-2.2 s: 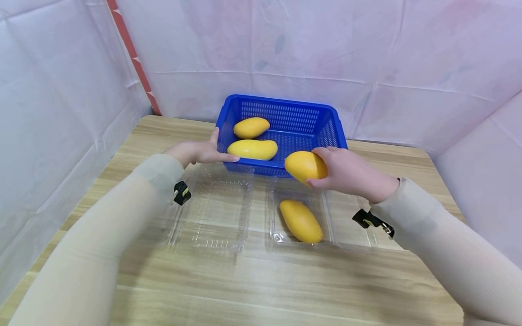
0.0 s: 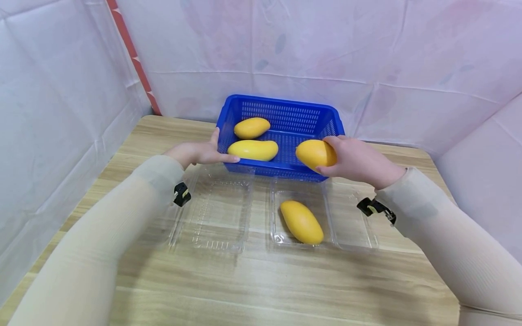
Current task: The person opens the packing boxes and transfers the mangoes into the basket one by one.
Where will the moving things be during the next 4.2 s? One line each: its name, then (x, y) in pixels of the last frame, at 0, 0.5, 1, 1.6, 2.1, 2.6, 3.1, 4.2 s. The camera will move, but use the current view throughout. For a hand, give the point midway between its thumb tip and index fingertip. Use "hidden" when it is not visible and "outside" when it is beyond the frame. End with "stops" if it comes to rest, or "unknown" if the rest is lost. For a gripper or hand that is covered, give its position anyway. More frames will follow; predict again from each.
orange-yellow mango: (316, 155) (317, 154) (316, 153) (313, 149) (315, 148) (315, 147) (311, 145) (309, 145)
right hand: (330, 157) (330, 157) (328, 155) (325, 151) (328, 151) (327, 149) (323, 148) (321, 147)

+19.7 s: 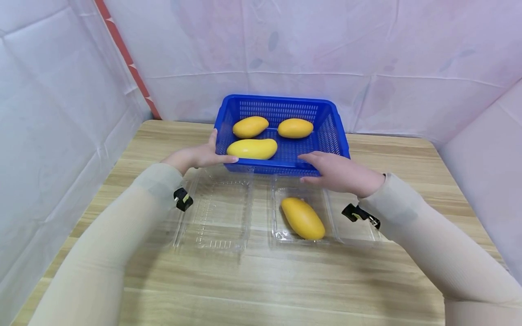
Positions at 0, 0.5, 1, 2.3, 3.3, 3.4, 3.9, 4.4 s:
right hand: (309, 169) (309, 171) (308, 176) (309, 198) (306, 206) (305, 208) (303, 208) (303, 213)

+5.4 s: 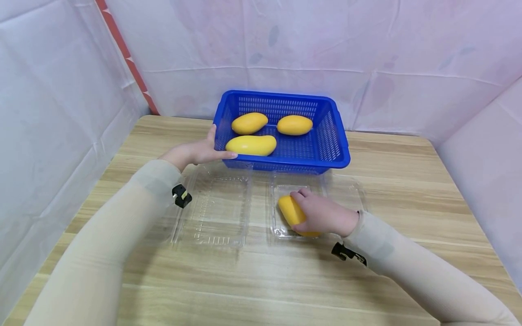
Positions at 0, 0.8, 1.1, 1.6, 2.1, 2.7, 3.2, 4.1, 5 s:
orange-yellow mango: (300, 216) (300, 215) (300, 213) (300, 210) (301, 209) (301, 207) (302, 203) (304, 200) (307, 198)
right hand: (301, 213) (301, 209) (300, 208) (301, 206) (302, 206) (303, 203) (304, 201) (307, 198) (310, 195)

